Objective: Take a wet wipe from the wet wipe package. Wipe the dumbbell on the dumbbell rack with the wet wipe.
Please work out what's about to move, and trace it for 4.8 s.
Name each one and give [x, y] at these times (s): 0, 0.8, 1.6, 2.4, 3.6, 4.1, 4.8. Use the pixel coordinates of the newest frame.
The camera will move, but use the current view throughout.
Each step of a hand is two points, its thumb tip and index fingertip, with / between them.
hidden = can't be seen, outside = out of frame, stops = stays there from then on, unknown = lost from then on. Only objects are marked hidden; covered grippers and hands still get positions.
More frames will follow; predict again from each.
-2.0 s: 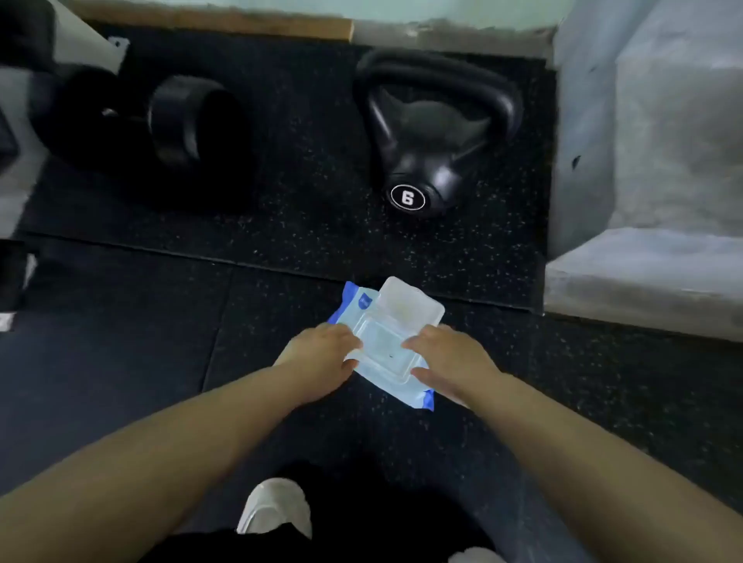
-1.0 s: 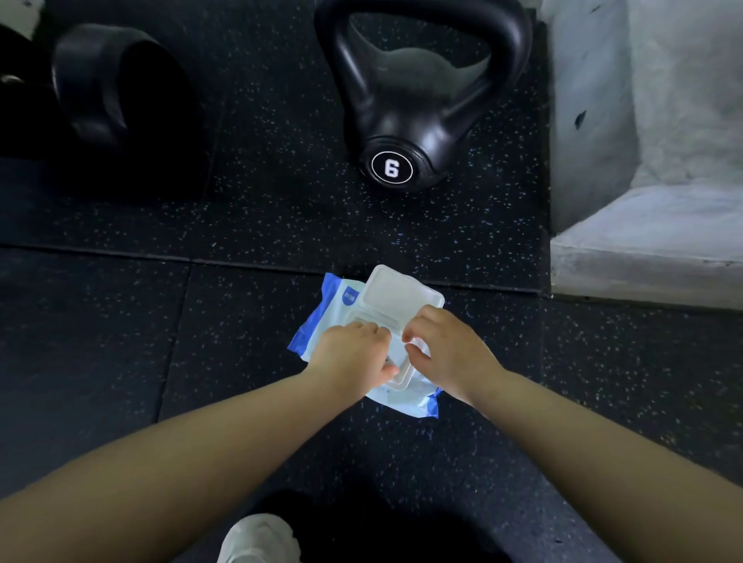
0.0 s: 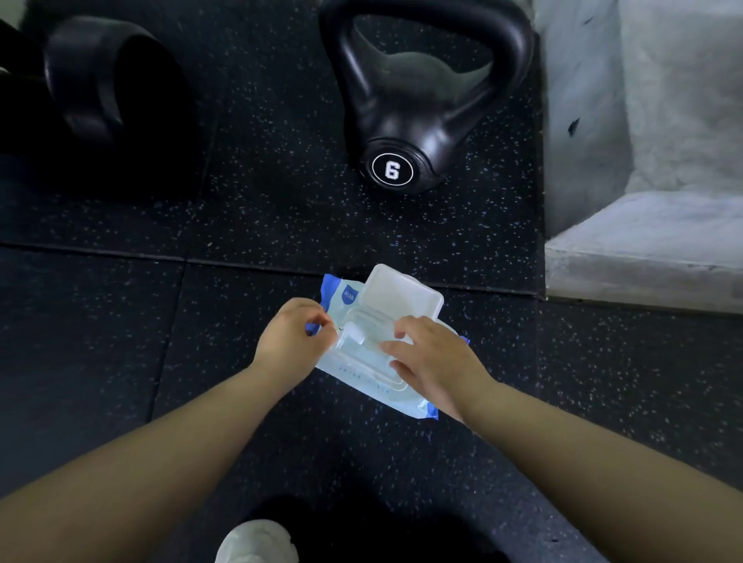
left hand: [330, 322]/[332, 334] [359, 340]/[355, 306] [365, 354]/[362, 290] [365, 355]/[364, 293] [379, 296]/[382, 309] unknown
right hand: [399, 385]/[390, 363] [372, 328]/[368, 325] [382, 349]/[382, 349] [373, 336]/[374, 340] [507, 255]/[505, 260] unknown

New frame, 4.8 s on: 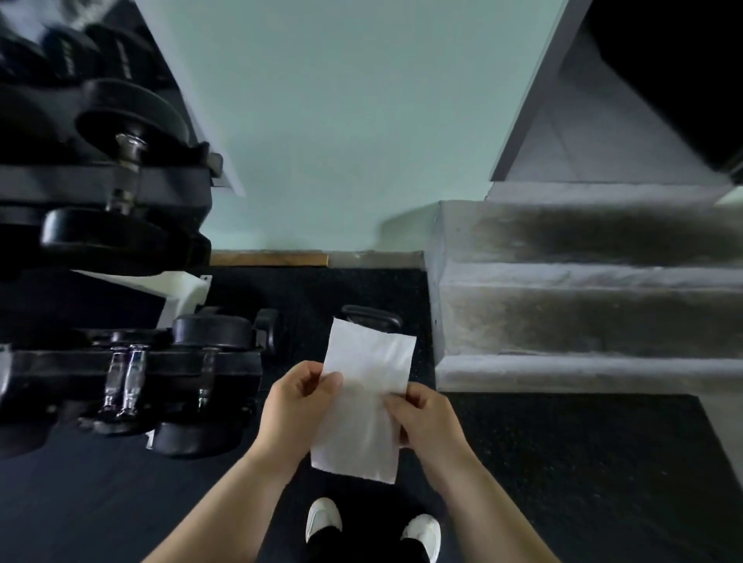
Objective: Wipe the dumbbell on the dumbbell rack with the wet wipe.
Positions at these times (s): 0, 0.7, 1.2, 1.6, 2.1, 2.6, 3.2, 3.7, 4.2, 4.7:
white wet wipe: [362, 400] [317, 419] [51, 332] [143, 226] [107, 159] [105, 182] [98, 196] [112, 190] [128, 167] [116, 162]
left hand: [339, 371]/[345, 382] [268, 420]/[279, 426] [40, 312]/outside outside/[19, 207] [52, 208]/[52, 197] [54, 207]/[55, 199] [37, 217]/[49, 199] [39, 217]/[54, 198] [28, 214]/[51, 189] [32, 214]/[53, 193]
right hand: [379, 393]/[369, 395] [336, 378]/[323, 392] [64, 327]/[60, 325] [153, 225]/[141, 212] [124, 174]/[117, 179] [117, 189]/[109, 202] [118, 191]/[96, 202] [136, 192]/[111, 186] [133, 168]/[111, 164] [109, 164]/[103, 154]

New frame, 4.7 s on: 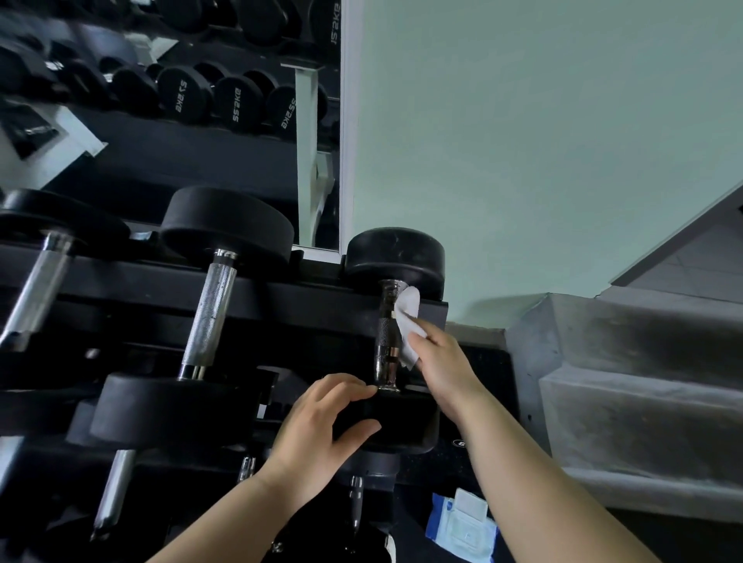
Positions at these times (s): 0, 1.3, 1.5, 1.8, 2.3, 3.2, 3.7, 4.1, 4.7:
white wet wipe: [407, 325] [376, 314] [376, 356] [377, 349] [428, 317] [414, 333] [394, 365] [333, 310] [361, 355]
left hand: [381, 424]/[379, 381] [372, 424]/[371, 380] [376, 423]/[370, 379] [372, 420]/[370, 379] [373, 427]/[368, 373] [375, 429]/[375, 379] [401, 364]/[392, 329] [323, 289]/[316, 294] [380, 342]/[376, 347]
right hand: [404, 329]/[387, 310] [374, 316]/[362, 314] [379, 361]/[364, 364] [394, 368]/[375, 372] [448, 318]/[441, 306] [411, 328]/[393, 318] [392, 346]/[377, 343] [397, 378]/[390, 370] [404, 383]/[393, 386]

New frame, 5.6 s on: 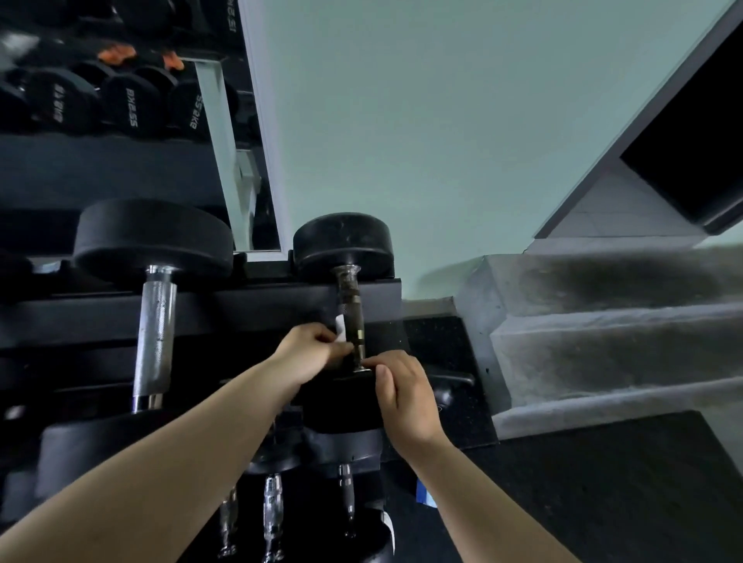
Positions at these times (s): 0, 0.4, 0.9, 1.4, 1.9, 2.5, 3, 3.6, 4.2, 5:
white wet wipe: [340, 333] [332, 339] [272, 379] [184, 380] [129, 351] [133, 353] [146, 342] [152, 348] [168, 330] [152, 328]
left hand: [356, 343]/[344, 349] [346, 321]/[344, 329] [251, 354]/[249, 370] [72, 402]/[50, 421] [72, 424]/[79, 414] [61, 425]/[78, 413] [37, 430]/[78, 408] [64, 431]/[85, 408] [35, 437]/[78, 408] [36, 437]/[79, 408]
right hand: [376, 360]/[359, 366] [379, 365]/[358, 366] [285, 356]/[295, 301] [188, 361]/[171, 356] [147, 339]/[136, 336] [162, 355]/[136, 347] [172, 336]/[147, 336] [151, 361]/[140, 361] [168, 330]/[148, 327] [160, 352]/[150, 353]

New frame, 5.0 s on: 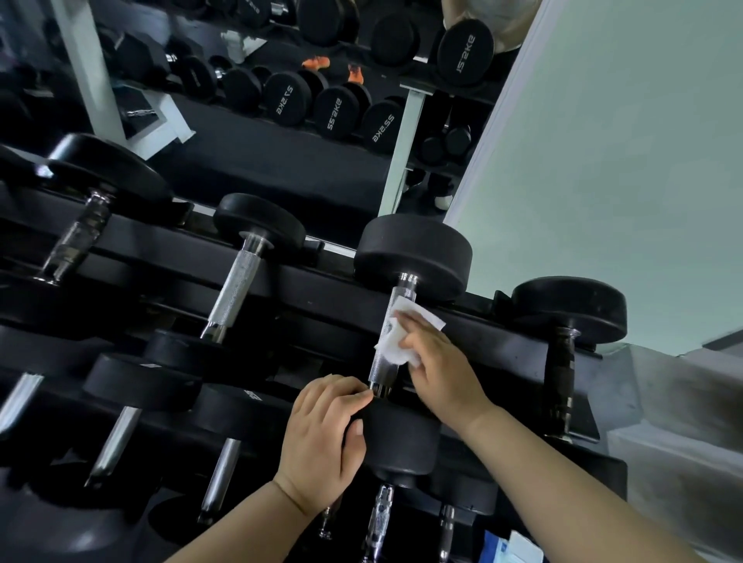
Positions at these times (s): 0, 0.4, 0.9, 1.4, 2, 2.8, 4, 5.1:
white wet wipe: [406, 331] [369, 324] [382, 352] [413, 330] [403, 368] [409, 353] [373, 309] [382, 316]
left hand: [358, 401]/[368, 384] [359, 399]/[368, 383] [356, 400]/[367, 384] [357, 404]/[369, 385] [361, 401]/[369, 386] [401, 347]/[392, 280] [379, 302]/[384, 306] [381, 315]/[384, 324]
right hand: [409, 354]/[397, 351] [383, 321]/[367, 314] [403, 371]/[379, 378] [416, 330]/[401, 322] [407, 355]/[396, 354] [418, 341]/[408, 340] [415, 380]/[392, 396] [421, 392]/[394, 401]

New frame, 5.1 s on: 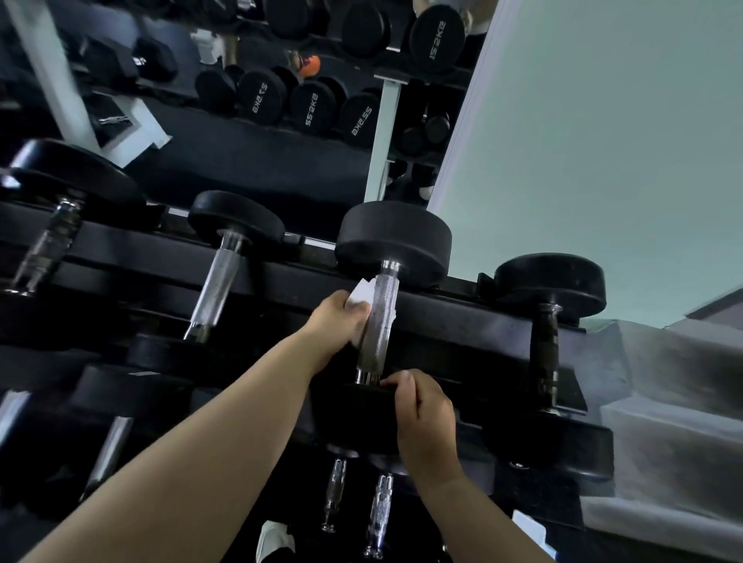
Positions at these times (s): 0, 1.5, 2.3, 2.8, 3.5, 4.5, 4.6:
white wet wipe: [365, 304] [202, 265] [192, 284] [199, 284] [201, 299] [233, 308] [240, 267]
left hand: [364, 303]/[367, 312] [119, 353]/[153, 325] [158, 346]/[162, 323] [140, 347]/[138, 327] stops
right hand: [404, 374]/[380, 387] [203, 278]/[205, 278] [198, 288]/[193, 304] [213, 289]/[198, 296] [219, 311]/[193, 316] [236, 305]/[221, 298] [243, 267]/[240, 254]

